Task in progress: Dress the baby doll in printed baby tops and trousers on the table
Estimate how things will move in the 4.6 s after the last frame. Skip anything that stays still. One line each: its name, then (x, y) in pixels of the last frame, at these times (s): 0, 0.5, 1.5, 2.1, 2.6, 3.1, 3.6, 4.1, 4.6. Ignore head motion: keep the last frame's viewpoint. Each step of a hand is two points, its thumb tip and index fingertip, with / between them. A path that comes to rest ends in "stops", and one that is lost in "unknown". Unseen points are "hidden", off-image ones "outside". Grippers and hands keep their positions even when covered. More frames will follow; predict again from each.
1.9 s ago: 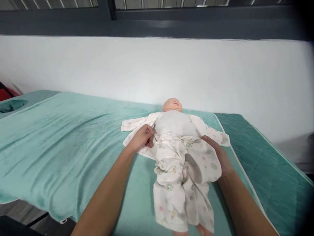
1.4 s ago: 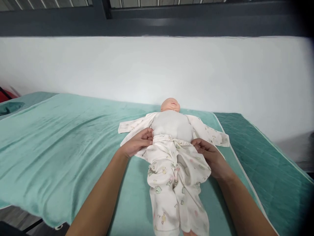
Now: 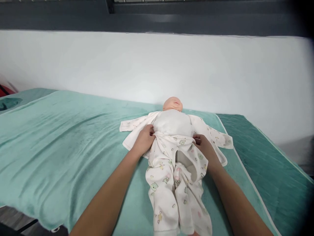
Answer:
white printed baby trousers: (176, 178) (175, 176) (173, 176) (172, 175) (173, 175) (171, 176) (171, 168) (171, 165) (171, 163)
right hand: (189, 142)/(191, 138) (184, 144)/(180, 134) (192, 139)/(190, 134) (189, 140)/(190, 138) (188, 140)/(192, 144) (186, 131)/(189, 136) (184, 122)/(186, 129) (183, 127)/(186, 130) (180, 118)/(184, 123)

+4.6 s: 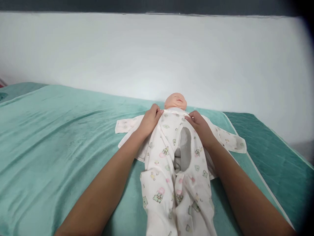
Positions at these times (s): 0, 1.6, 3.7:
white printed baby trousers: (176, 170) (176, 175) (175, 177)
left hand: (163, 111)/(159, 114) (153, 137)/(157, 132) (159, 136)/(158, 131)
right hand: (186, 117)/(190, 122) (197, 134)/(197, 136) (195, 141)/(201, 145)

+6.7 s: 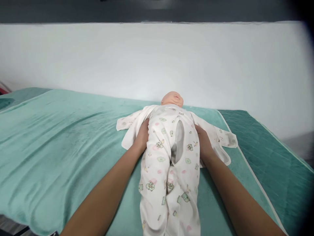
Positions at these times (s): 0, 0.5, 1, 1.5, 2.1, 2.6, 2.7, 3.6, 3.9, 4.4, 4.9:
white printed baby trousers: (170, 167) (169, 164) (169, 164) (169, 165) (168, 158) (169, 162) (168, 159) (166, 164) (163, 183) (164, 173) (163, 198)
white printed baby top: (203, 124) (204, 137) stops
left hand: (155, 122)/(157, 119) (153, 125)/(155, 118) (149, 120)/(151, 117) (152, 115)/(156, 112) (167, 110)/(163, 113) (158, 111)/(159, 111) (153, 117)/(155, 115) (145, 159)/(147, 154) (147, 157)/(148, 153) (145, 152)/(146, 148) (143, 152)/(147, 145)
right hand: (187, 127)/(182, 127) (185, 129)/(182, 121) (185, 127)/(183, 122) (193, 122)/(190, 119) (176, 112)/(179, 117) (182, 113)/(180, 112) (188, 119)/(183, 115) (173, 217)/(165, 213) outside outside/(159, 230) outside

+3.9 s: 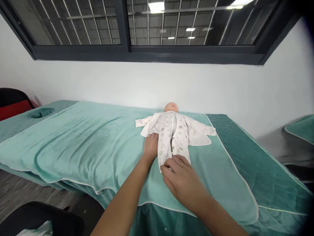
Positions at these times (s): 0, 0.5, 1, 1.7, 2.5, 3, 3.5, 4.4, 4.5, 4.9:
white printed baby trousers: (172, 136) (171, 140) (173, 141) (175, 140) (173, 142) (173, 139) (174, 140) (174, 141) stops
left hand: (159, 140)/(159, 138) (157, 138)/(158, 136) (156, 138)/(158, 135) (154, 134)/(156, 134) (162, 139)/(163, 136) (166, 141)/(166, 134) (164, 140)/(165, 135) (157, 142)/(158, 142) (156, 141)/(158, 143) (150, 138)/(153, 138)
right hand: (167, 171)/(165, 174) (175, 171)/(170, 167) (179, 171)/(175, 172) (188, 168)/(187, 170) (183, 143)/(179, 138) (180, 140)/(177, 137) (180, 143)/(176, 138) (180, 144)/(176, 141) (182, 146)/(177, 144) (191, 145)/(189, 145)

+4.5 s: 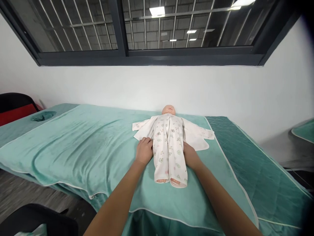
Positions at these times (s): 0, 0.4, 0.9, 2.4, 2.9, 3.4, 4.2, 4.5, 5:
white printed baby top: (191, 133) (191, 133) (190, 133) (168, 131) (169, 134) (169, 134) (169, 136) stops
left hand: (152, 145)/(154, 146) (146, 141)/(149, 142) (139, 132)/(138, 130) (162, 117)/(164, 119) (167, 112)/(168, 113) (169, 110)/(170, 112) (171, 113)/(170, 111) (170, 114)/(170, 111) (168, 115)/(172, 112)
right hand: (177, 150)/(174, 148) (187, 150)/(185, 150) (200, 141)/(206, 142) (175, 115)/(172, 115) (172, 113)/(169, 112) (172, 112)/(170, 111) (171, 115)/(170, 113) stops

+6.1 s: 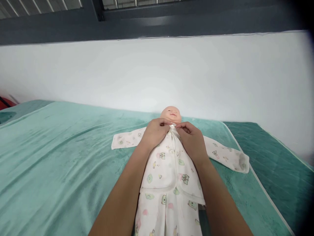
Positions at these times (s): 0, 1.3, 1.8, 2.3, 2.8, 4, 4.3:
left hand: (169, 127)/(174, 126) (164, 124)/(173, 125) (165, 124)/(173, 124) (165, 124)/(172, 127) (171, 136)/(170, 138) (175, 134)/(174, 134) (176, 134)/(173, 135)
right hand: (179, 129)/(176, 129) (177, 127)/(173, 129) (178, 125)/(174, 130) (176, 126)/(176, 131) (176, 138)/(180, 144) (179, 130)/(179, 135) (179, 130)/(177, 135)

